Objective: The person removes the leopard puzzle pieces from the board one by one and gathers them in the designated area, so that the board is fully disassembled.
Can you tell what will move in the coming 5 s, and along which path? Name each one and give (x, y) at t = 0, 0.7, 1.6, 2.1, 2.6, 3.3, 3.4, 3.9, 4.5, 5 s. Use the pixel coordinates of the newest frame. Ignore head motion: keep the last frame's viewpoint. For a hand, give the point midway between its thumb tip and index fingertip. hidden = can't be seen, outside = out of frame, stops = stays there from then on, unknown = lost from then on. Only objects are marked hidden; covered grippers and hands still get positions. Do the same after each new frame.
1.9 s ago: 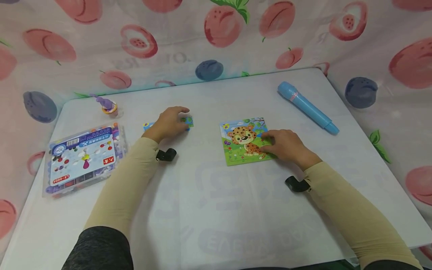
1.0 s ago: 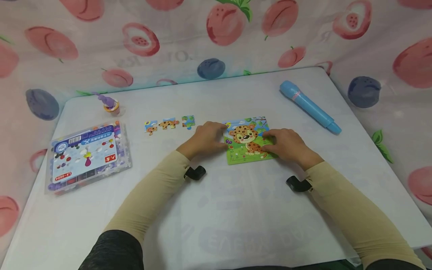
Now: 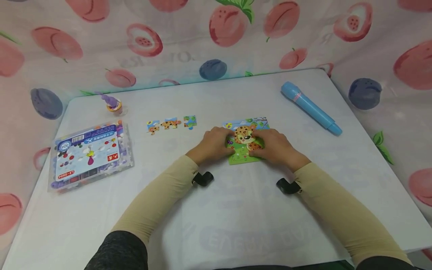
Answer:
puzzle piece with leopard cheek and grass: (236, 140) (235, 139) (236, 139) (235, 139) (235, 138) (228, 135) (221, 133) (193, 133) (177, 141) (171, 143)
left hand: (236, 143) (237, 140) (238, 140) (236, 140) (236, 141) (223, 134) (216, 133) (188, 134) (172, 141) (167, 145)

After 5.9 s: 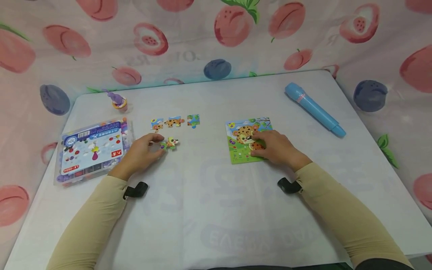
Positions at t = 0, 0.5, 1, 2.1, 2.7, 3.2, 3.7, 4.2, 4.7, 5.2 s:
puzzle piece with leopard cheek and grass: (170, 143) (164, 142) (162, 142) (158, 141) (159, 139) (160, 139) (161, 139) (157, 141) stops
left hand: (165, 145) (160, 143) (163, 140) (157, 138) (156, 136) (159, 136) (165, 134) (194, 136) (222, 142) (241, 139)
right hand: (252, 145) (252, 145) (252, 145) (252, 145) (252, 145) (252, 145) (252, 145) (255, 144) (261, 142) (264, 142)

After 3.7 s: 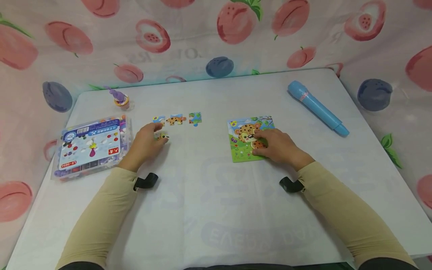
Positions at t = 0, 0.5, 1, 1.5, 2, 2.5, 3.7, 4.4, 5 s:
puzzle piece with leopard face: (250, 137) (250, 137) (250, 137) (250, 137) (252, 137) (253, 136) (252, 135) (238, 132) (206, 130)
left hand: (167, 132) (196, 135) (224, 140) (243, 137) (256, 136) (257, 135) (253, 135) (237, 130) (205, 128)
right hand: (254, 144) (257, 142) (263, 141) stops

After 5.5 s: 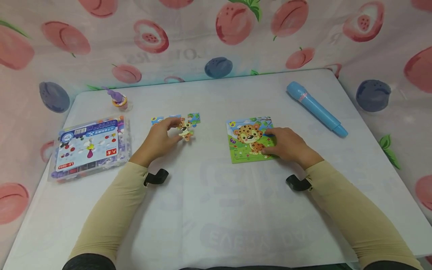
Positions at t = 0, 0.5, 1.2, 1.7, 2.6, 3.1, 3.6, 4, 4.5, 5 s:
puzzle piece with leopard face: (186, 130) (174, 135) stops
left hand: (183, 129) (172, 133) (173, 133) (174, 132) (186, 129) (214, 132) (235, 135) (242, 135) (252, 133) (259, 134)

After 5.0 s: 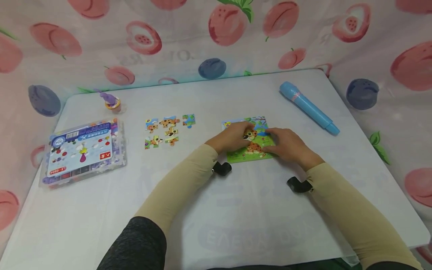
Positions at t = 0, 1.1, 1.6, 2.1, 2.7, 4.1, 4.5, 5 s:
blue and green puzzle edge piece: (261, 137) (261, 137) (260, 136) (260, 135) (258, 135) (192, 137) (188, 136) (191, 134)
left hand: (253, 134) (256, 132) (256, 132) (256, 135) (255, 135) (191, 136) stops

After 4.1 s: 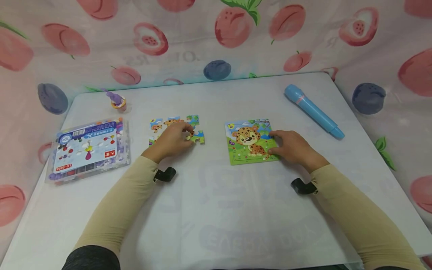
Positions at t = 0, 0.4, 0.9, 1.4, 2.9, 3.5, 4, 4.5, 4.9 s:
left hand: (195, 137) (191, 137) (193, 136) (193, 135) (243, 151) stops

